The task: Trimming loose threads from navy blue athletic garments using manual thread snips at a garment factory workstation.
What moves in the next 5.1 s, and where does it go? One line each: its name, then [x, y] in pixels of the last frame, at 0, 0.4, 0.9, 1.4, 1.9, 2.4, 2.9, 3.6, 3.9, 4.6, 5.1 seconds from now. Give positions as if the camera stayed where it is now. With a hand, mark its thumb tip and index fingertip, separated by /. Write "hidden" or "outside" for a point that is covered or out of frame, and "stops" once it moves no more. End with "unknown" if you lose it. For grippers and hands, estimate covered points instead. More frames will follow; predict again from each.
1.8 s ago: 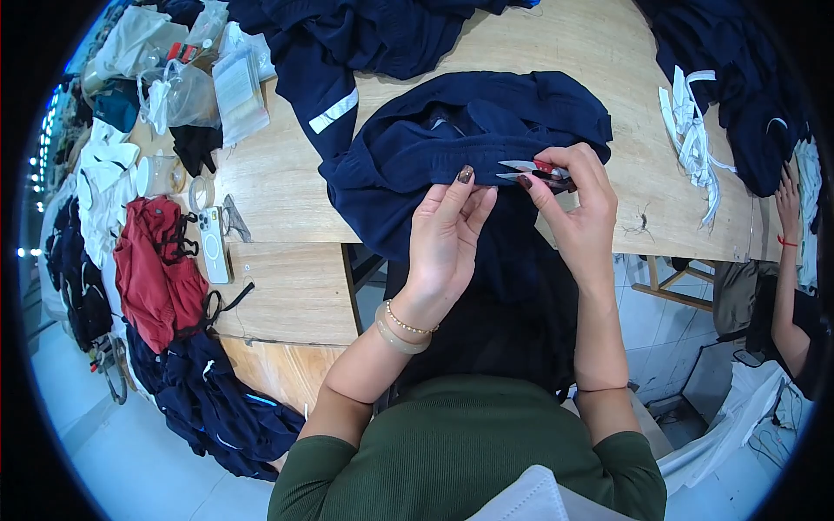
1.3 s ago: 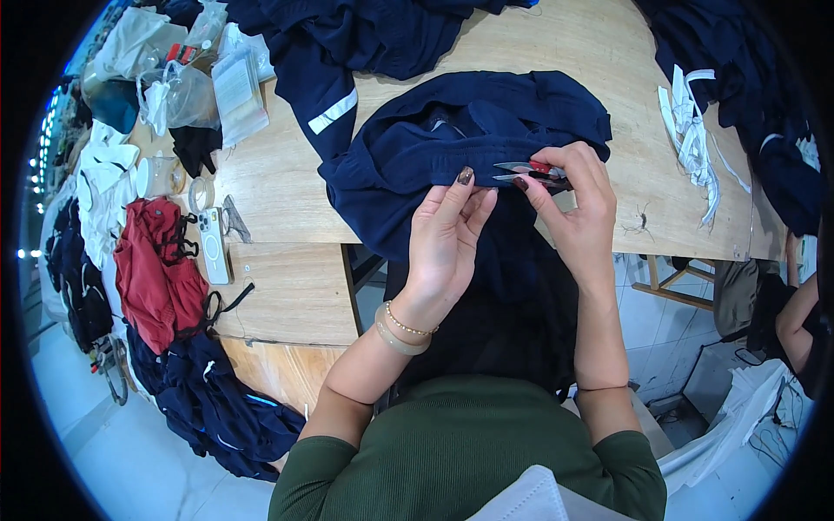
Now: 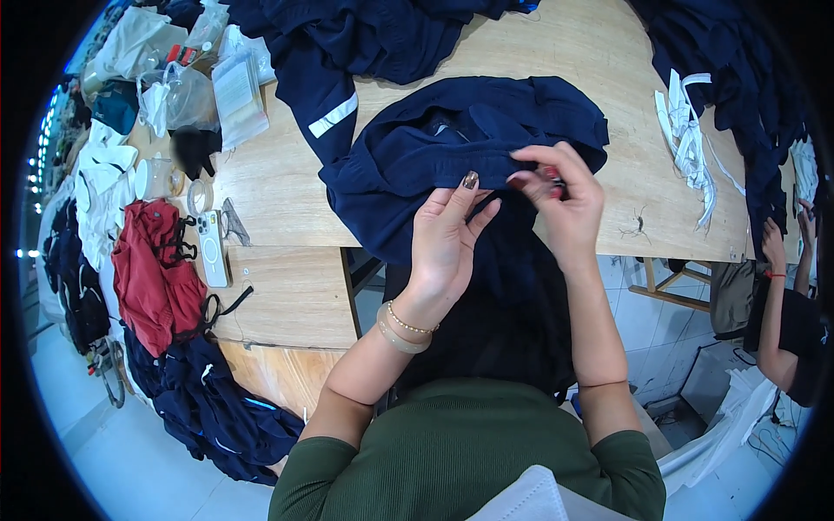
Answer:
navy blue athletic pants: [463, 165] [462, 165] [463, 164] [461, 164] [472, 176] [468, 173] [474, 178] [480, 189] [482, 195] [491, 198] [522, 213]
red-handled thread snips: [553, 180] [566, 154] [528, 178] [547, 170] [600, 158] [627, 143] [698, 160] [658, 162] [638, 152] [575, 122] [582, 132]
left hand: [464, 181]/[476, 179] [462, 179]/[470, 182] [466, 179]/[476, 176] [460, 180]/[471, 179] [365, 135]/[336, 142] [316, 160]/[324, 155] [249, 155]/[253, 133] [307, 147]/[312, 129] [336, 136]/[345, 126] [495, 179]/[497, 147] [519, 199]/[533, 177]
right hand: [519, 175]/[519, 158] [549, 166]/[559, 155] [519, 186]/[540, 169] [546, 171]/[553, 161] [593, 146]/[605, 140] [603, 141]/[600, 131] [684, 153]/[669, 137] [639, 154]/[628, 147] [625, 147]/[618, 148] [554, 115]/[541, 128] [559, 122]/[546, 133]

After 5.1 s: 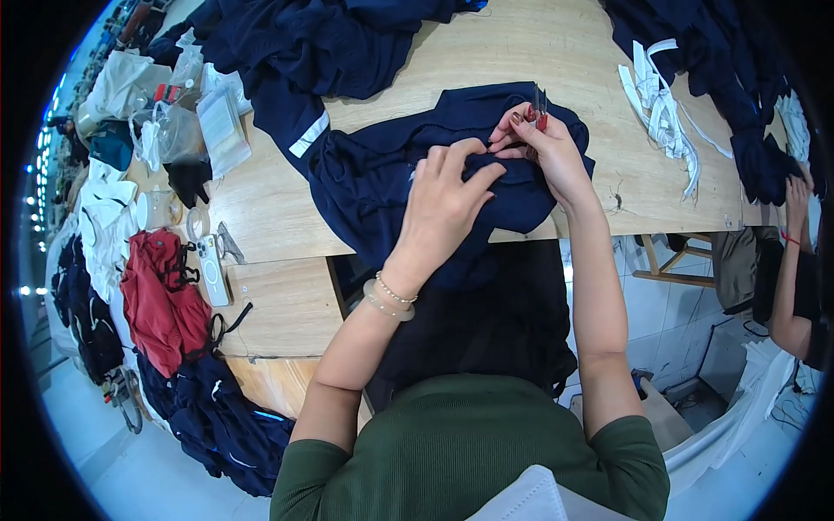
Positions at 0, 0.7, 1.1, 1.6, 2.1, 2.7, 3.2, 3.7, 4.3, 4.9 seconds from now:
navy blue athletic pants: [489, 206] [473, 194] [474, 194] [479, 195] [477, 195] [475, 195] [472, 192] [471, 194] [471, 192] [452, 175]
red-handled thread snips: [538, 117] [537, 170] [515, 167] [523, 159] [531, 157] [512, 162] [505, 161] [504, 159] [494, 159] [637, 155]
left hand: [484, 192]/[493, 169] [458, 154]/[459, 154] [458, 149]/[462, 149] [452, 178]/[456, 172] [469, 168]/[468, 160] [461, 158]/[460, 157] [457, 156]/[460, 152] [458, 154]/[458, 154] [457, 152]/[457, 152] [567, 151]/[565, 130]
right hand: [514, 112]/[503, 125] [533, 172]/[551, 168] [507, 173]/[528, 171] [513, 165]/[533, 163] [523, 164]/[543, 160] [509, 170]/[528, 166] [501, 166]/[520, 162] [499, 164]/[517, 163] [489, 165]/[507, 162] [618, 148]/[615, 158]

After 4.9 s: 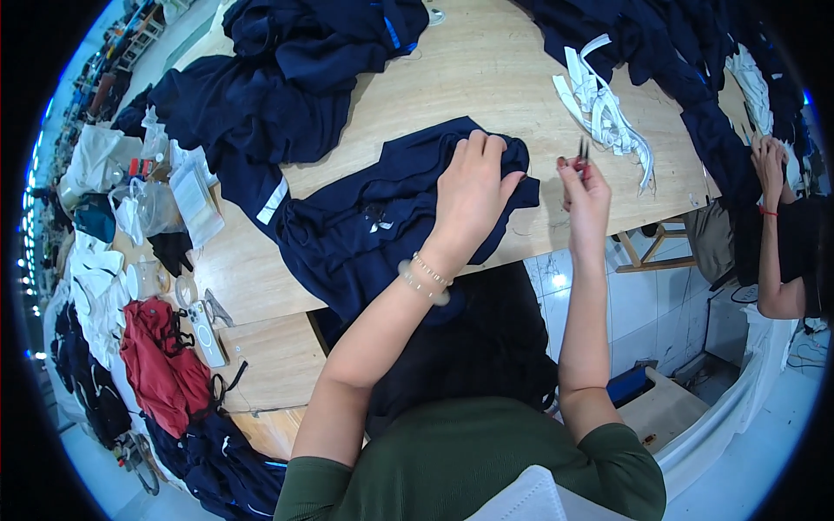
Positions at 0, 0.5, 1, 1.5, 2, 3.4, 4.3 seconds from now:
navy blue athletic pants: [404, 221] [416, 208] [410, 208] [411, 207] [410, 208] [404, 215] [375, 229]
red-handled thread snips: [581, 163] [563, 163] [564, 168] [544, 166] [537, 163] [550, 170] [548, 132]
left hand: [509, 176]/[504, 157] [513, 139]/[514, 135] [518, 161]/[522, 148] [504, 140]/[512, 134] [508, 140]/[513, 135] [489, 207]/[487, 177] [446, 184]/[444, 162]
right hand: [561, 161]/[561, 171] [560, 166]/[561, 168] [561, 174]/[565, 172] [542, 170]/[551, 169] [533, 168]/[543, 164] [523, 161]/[528, 143] [535, 130]/[521, 111]

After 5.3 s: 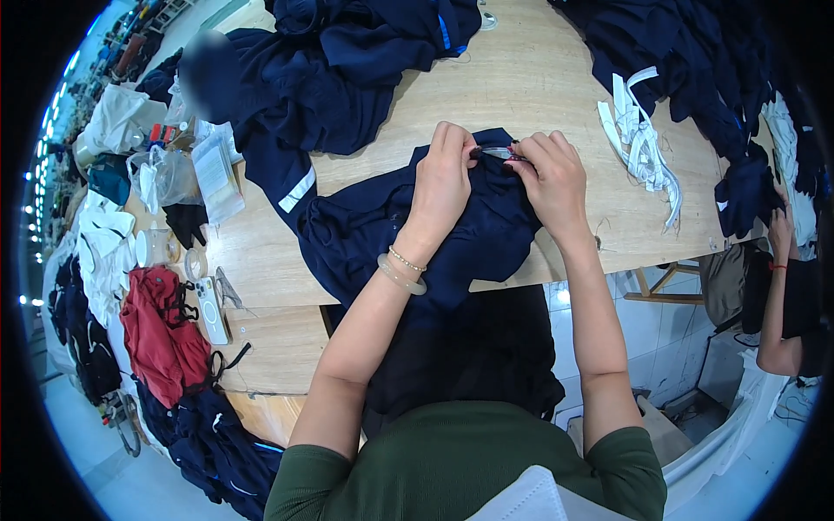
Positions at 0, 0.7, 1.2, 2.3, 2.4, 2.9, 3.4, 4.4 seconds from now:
navy blue athletic pants: [456, 237] [449, 237] [447, 241] [464, 248] [463, 248] [464, 247] [423, 228] [432, 242]
red-handled thread snips: [509, 154] [562, 171] [573, 197] [545, 188] [543, 186] [545, 181] [586, 169] [553, 160]
left hand: [469, 146]/[468, 145] [493, 164]/[504, 151] [493, 190]/[500, 153] [490, 155]/[498, 155] [490, 153]/[498, 153] [495, 155]/[498, 153] [525, 226]/[523, 218] [407, 209]/[377, 167]
right hand: [510, 164]/[519, 154] [538, 183]/[551, 176] [545, 204]/[543, 195] [538, 195]/[555, 193] [536, 194]/[553, 192] [537, 190]/[555, 185] [573, 168]/[580, 163] [540, 158]/[529, 153]

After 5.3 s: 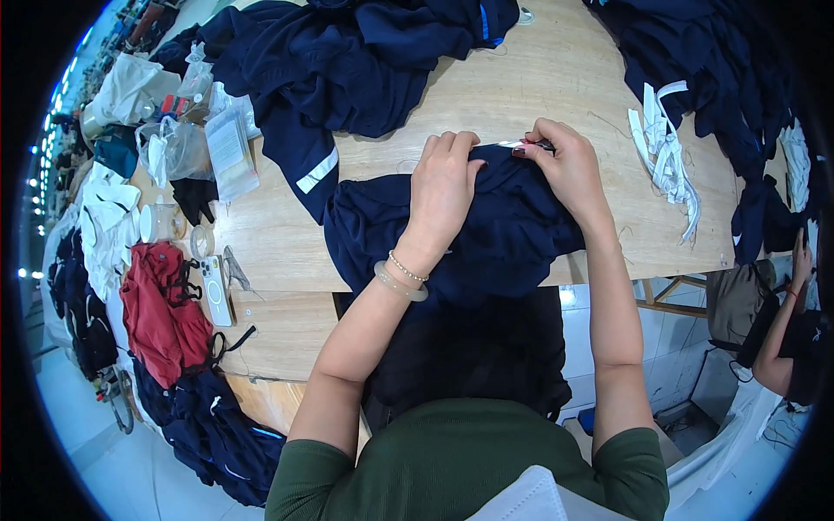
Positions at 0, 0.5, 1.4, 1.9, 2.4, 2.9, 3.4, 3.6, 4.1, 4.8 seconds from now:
navy blue athletic pants: [469, 237] [468, 238] [466, 238] [437, 236] [448, 234] [432, 238] [430, 250] [425, 257] [424, 244] [443, 247]
red-handled thread snips: [525, 145] [514, 151] [513, 147] [538, 162] [507, 202] [503, 161] [415, 180] [389, 187] [422, 179] [441, 209]
left hand: [472, 159]/[472, 147] [468, 174]/[466, 133] [470, 175]/[465, 133] [502, 276]/[521, 236] [380, 208]/[375, 199] [325, 199]/[329, 198] [356, 206]/[346, 190] [346, 204]/[345, 193] [334, 226]/[356, 229] [389, 221]/[397, 220]
right hand: [524, 149]/[537, 145] [508, 156]/[519, 151] [509, 153]/[517, 149] [522, 154]/[516, 152] [507, 196]/[489, 184] [484, 182]/[497, 162] [393, 206]/[396, 191] [373, 213]/[374, 191] [400, 192]/[399, 193] [445, 212]/[446, 211]

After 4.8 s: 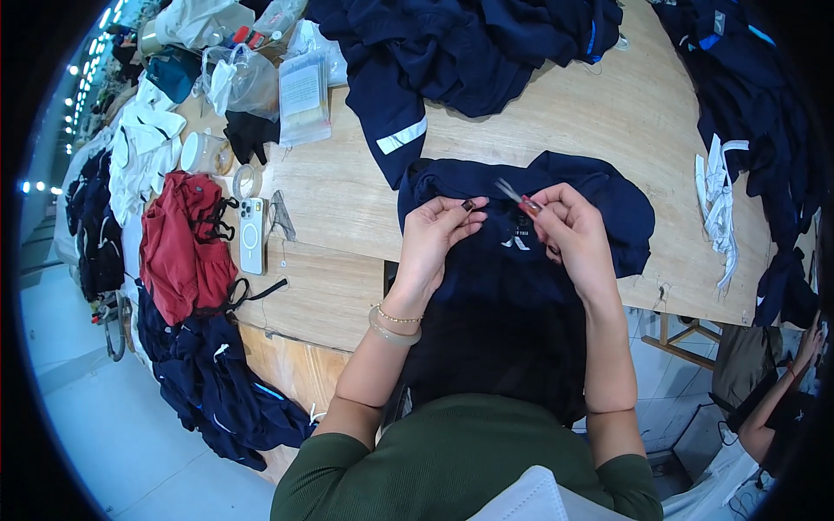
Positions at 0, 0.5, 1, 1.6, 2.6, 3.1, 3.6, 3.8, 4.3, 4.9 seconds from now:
navy blue athletic pants: [515, 241] [515, 242] [515, 243] [516, 242] [520, 230] [526, 226] [522, 237] [520, 237] [522, 232] [524, 231]
red-handled thread snips: [525, 203] [497, 202] [496, 199] [494, 196] [548, 148] [575, 130] [522, 173] [503, 163] [526, 149] [537, 131]
left hand: [465, 203]/[473, 203] [468, 212]/[470, 212] [469, 211]/[470, 213] [474, 216]/[475, 219] [483, 201]/[481, 181] [487, 182]/[492, 163] [492, 192]/[485, 161] [494, 192]/[477, 149] [493, 170]/[486, 154] [486, 152]/[486, 147]
right hand: [530, 207]/[528, 206] [501, 196]/[506, 209] [498, 193]/[502, 204] [500, 192]/[502, 202] [562, 146]/[545, 151] [589, 131]/[563, 129] [499, 177]/[499, 156] [494, 163]/[494, 158] [510, 153]/[520, 165] [531, 139]/[538, 137]

